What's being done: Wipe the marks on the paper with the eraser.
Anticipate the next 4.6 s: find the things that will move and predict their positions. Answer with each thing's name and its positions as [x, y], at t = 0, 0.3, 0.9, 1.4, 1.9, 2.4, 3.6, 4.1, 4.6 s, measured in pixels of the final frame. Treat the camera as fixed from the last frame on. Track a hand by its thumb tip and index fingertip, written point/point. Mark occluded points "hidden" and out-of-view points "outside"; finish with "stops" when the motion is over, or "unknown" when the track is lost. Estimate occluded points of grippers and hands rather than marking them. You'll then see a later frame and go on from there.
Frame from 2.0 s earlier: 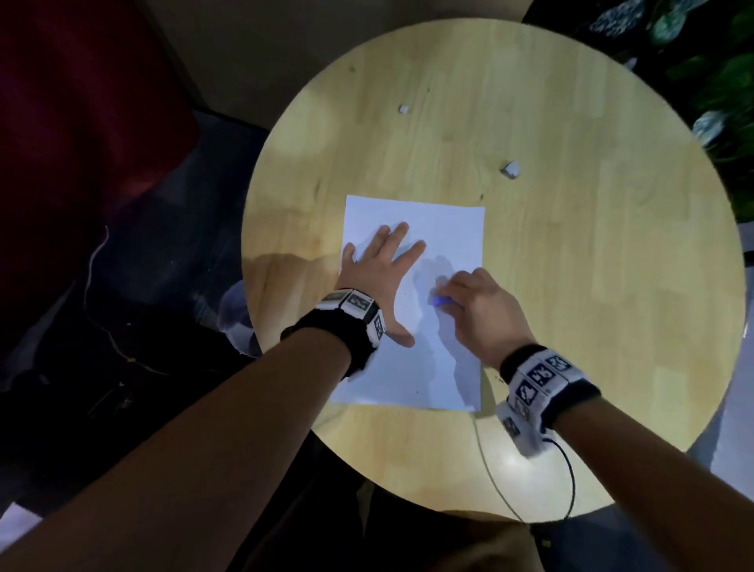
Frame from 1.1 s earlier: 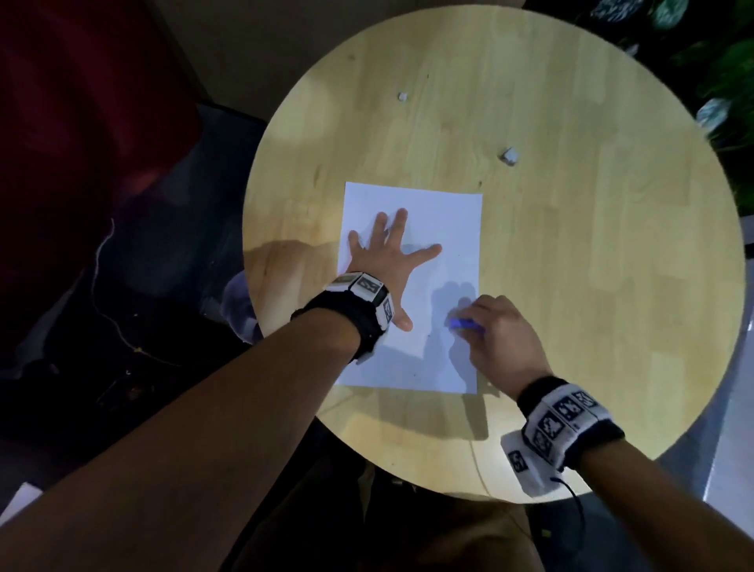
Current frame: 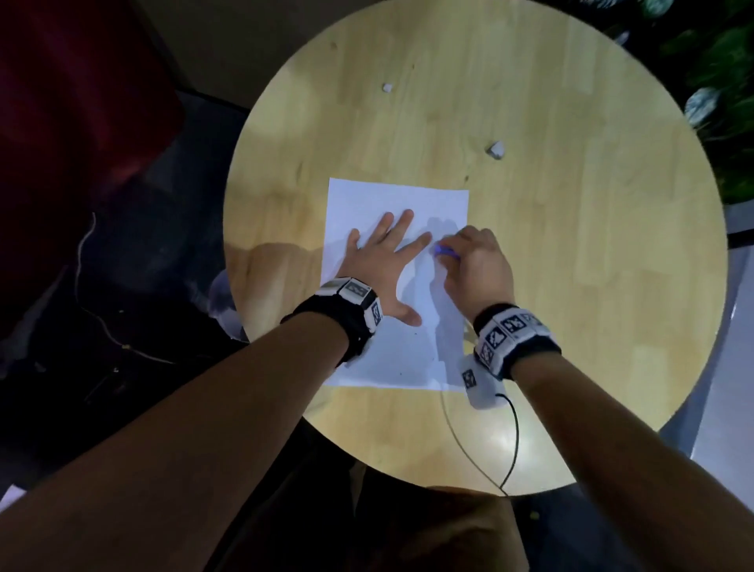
blue eraser: [445, 251] [448, 332] [406, 268] [415, 319] [410, 315] [410, 291] [356, 244] [350, 246] [373, 276]
left hand: [418, 324]/[426, 233] [417, 323]/[426, 233] [366, 328]/[360, 225] [362, 332]/[385, 240] [363, 331]/[384, 239] [362, 330]/[384, 238] [354, 325]/[343, 226] [353, 326]/[341, 226] [350, 329]/[353, 231]
right hand: [447, 260]/[441, 255] [452, 339]/[444, 331] [408, 276]/[402, 273] [423, 325]/[412, 321] [417, 320]/[408, 319] [416, 294]/[408, 291] [360, 247]/[355, 249] [354, 252]/[345, 249] [382, 284]/[373, 284]

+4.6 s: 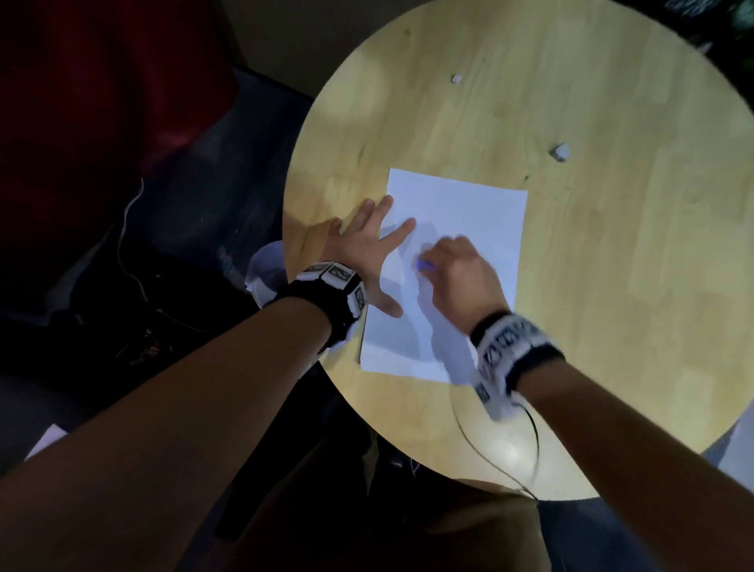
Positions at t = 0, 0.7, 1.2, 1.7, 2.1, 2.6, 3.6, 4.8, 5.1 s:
blue eraser: [425, 265] [436, 240] [441, 228] [426, 221] [426, 231] [435, 254] [440, 319] [442, 303] [453, 243]
left hand: [395, 315]/[409, 219] [397, 315]/[409, 218] [395, 315]/[408, 219] [395, 314]/[401, 214] [394, 329]/[400, 213] [394, 329]/[400, 213] [394, 329]/[421, 226] stops
right hand: [433, 274]/[424, 272] [441, 246]/[433, 246] [443, 233]/[436, 232] [428, 227]/[422, 228] [430, 237]/[422, 237] [439, 262]/[432, 259] [445, 325]/[436, 322] [451, 310]/[443, 305] [459, 253]/[451, 250]

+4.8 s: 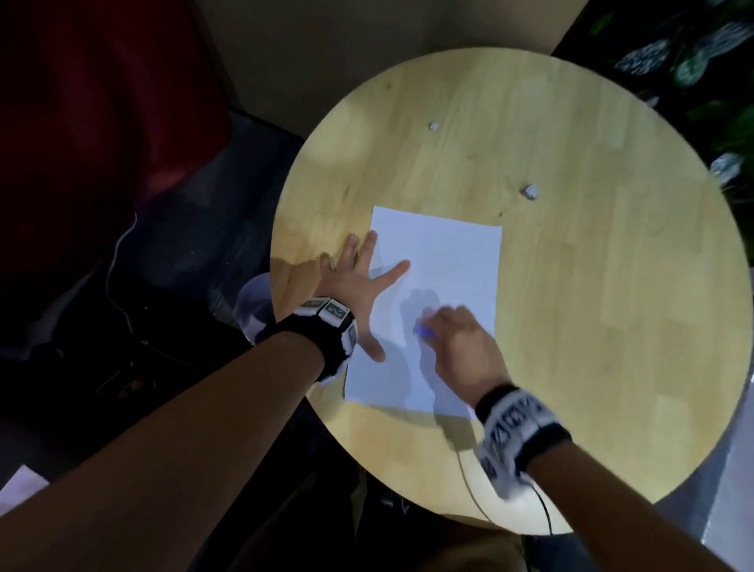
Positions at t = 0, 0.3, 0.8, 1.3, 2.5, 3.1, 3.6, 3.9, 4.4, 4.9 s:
blue eraser: [424, 333] [434, 275] [426, 299] [418, 343] [446, 334] [450, 304] [464, 279] [460, 338] [469, 342] [482, 349]
left hand: [377, 361]/[404, 259] [378, 363]/[405, 259] [379, 362]/[404, 260] [377, 359]/[403, 259] [431, 357]/[432, 256] [430, 346]/[436, 245] [432, 345]/[437, 244] [430, 347]/[436, 246] [430, 347]/[452, 258] [430, 348]/[453, 260]
right hand: [432, 340]/[425, 335] [440, 284]/[431, 282] [433, 307]/[425, 304] [426, 350]/[415, 345] [456, 342]/[445, 338] [458, 313]/[450, 307] [471, 287]/[462, 283] [466, 346]/[455, 340] [475, 349]/[466, 345] [485, 356]/[476, 349]

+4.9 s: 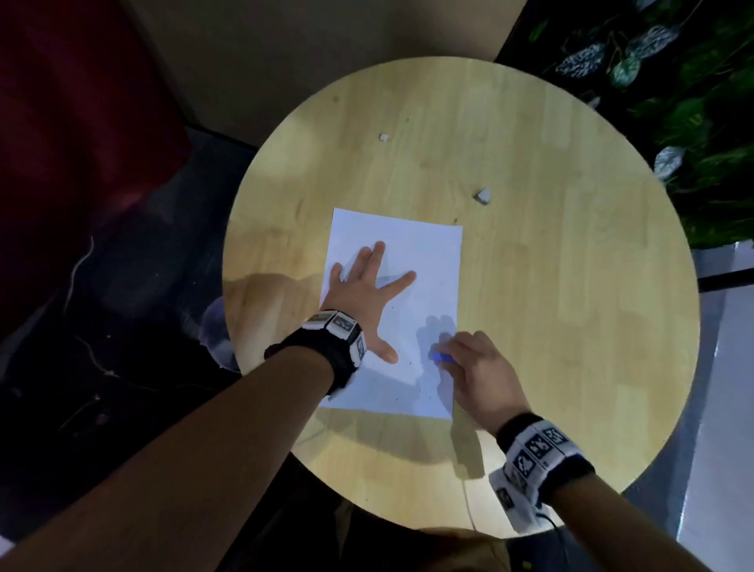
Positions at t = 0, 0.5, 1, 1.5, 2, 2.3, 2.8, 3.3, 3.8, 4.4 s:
blue eraser: [443, 357] [483, 286] [449, 302] [444, 319] [444, 329] [454, 347] [415, 372] [403, 369] [408, 338] [400, 262]
left hand: [393, 361]/[410, 270] [407, 345]/[412, 269] [429, 353]/[429, 269] [429, 354]/[429, 269] [428, 354]/[427, 269] [397, 352]/[400, 266] [380, 365]/[395, 268] [378, 370]/[394, 267] [378, 367]/[382, 261] [380, 369]/[376, 257]
right hand: [447, 364]/[438, 358] [475, 287]/[474, 284] [447, 309]/[444, 302] [446, 328]/[441, 321] [444, 334]/[438, 328] [449, 351]/[443, 342] [418, 376]/[408, 375] [410, 372]/[401, 369] [414, 342]/[404, 337] [404, 263]/[399, 264]

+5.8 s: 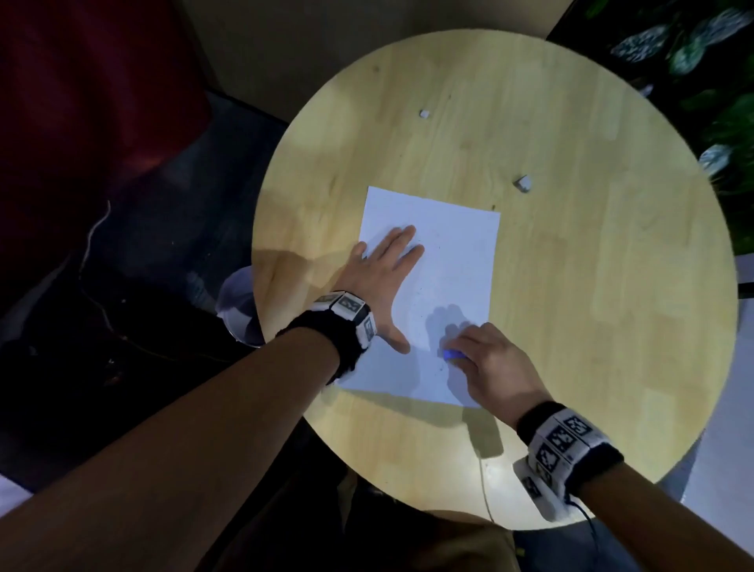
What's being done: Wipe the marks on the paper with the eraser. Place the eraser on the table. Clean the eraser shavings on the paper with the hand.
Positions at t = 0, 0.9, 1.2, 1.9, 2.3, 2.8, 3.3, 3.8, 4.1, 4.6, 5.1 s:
blue eraser: [454, 354] [411, 246] [423, 353] [504, 286] [545, 252] stops
white sheet of paper: [422, 297] [418, 291] [418, 292] [419, 293] [432, 307] [420, 331] [395, 327] [393, 322] [394, 322] [385, 318] [387, 316]
left hand: [406, 348]/[413, 242] [383, 354]/[386, 243] [384, 353]/[386, 243] [387, 355]/[387, 243] [369, 336]/[412, 253] [480, 362]/[492, 317] [415, 394]/[418, 348] [424, 419]/[434, 374] [408, 385]/[412, 338] [458, 383]/[465, 340] [417, 337]/[418, 298]
right hand: [458, 360]/[447, 355] [412, 254]/[405, 252] [426, 356]/[417, 352] [503, 245]/[502, 228] [452, 311]/[471, 271] [512, 340]/[524, 314] [453, 376]/[480, 358] [457, 378]/[480, 357] [457, 379]/[480, 355] [449, 388]/[473, 354] [434, 384]/[472, 355]

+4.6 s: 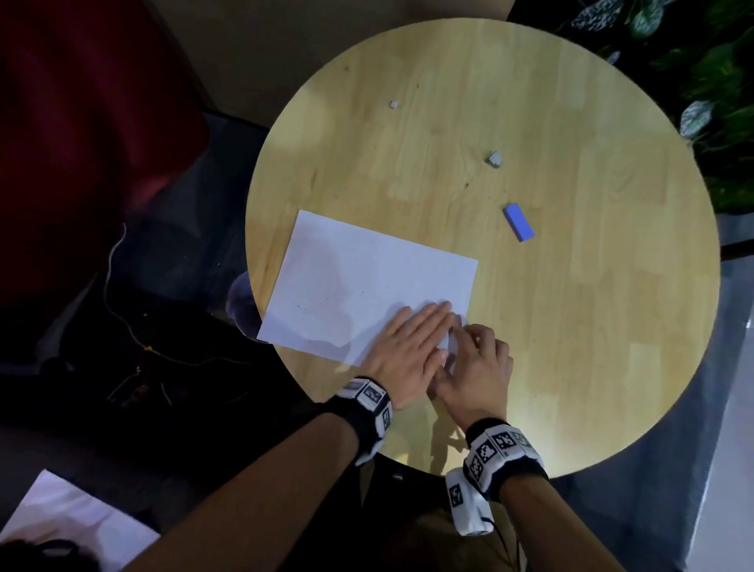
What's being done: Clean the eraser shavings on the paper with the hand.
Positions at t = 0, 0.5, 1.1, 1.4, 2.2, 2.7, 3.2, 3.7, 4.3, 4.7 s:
white sheet of paper: [371, 296] [373, 295] [363, 301] [362, 300] [350, 288] [348, 288] [348, 287] [349, 287] [352, 288] [348, 301]
left hand: [443, 349]/[447, 310] [402, 311]/[401, 276] [449, 280]/[455, 244] [394, 281]/[389, 248] [377, 256]/[383, 242] [401, 299]/[412, 267] [366, 282]/[364, 250] [384, 244]/[369, 211] [373, 306]/[373, 269] [366, 303]/[355, 269]
right hand: [435, 355]/[456, 322] [421, 352]/[456, 324] [420, 350]/[449, 286] [418, 351]/[449, 280] [405, 341]/[430, 253] [405, 338]/[432, 250] [406, 340]/[432, 251] [403, 339]/[433, 250] [404, 339]/[431, 251] [402, 349]/[421, 255]

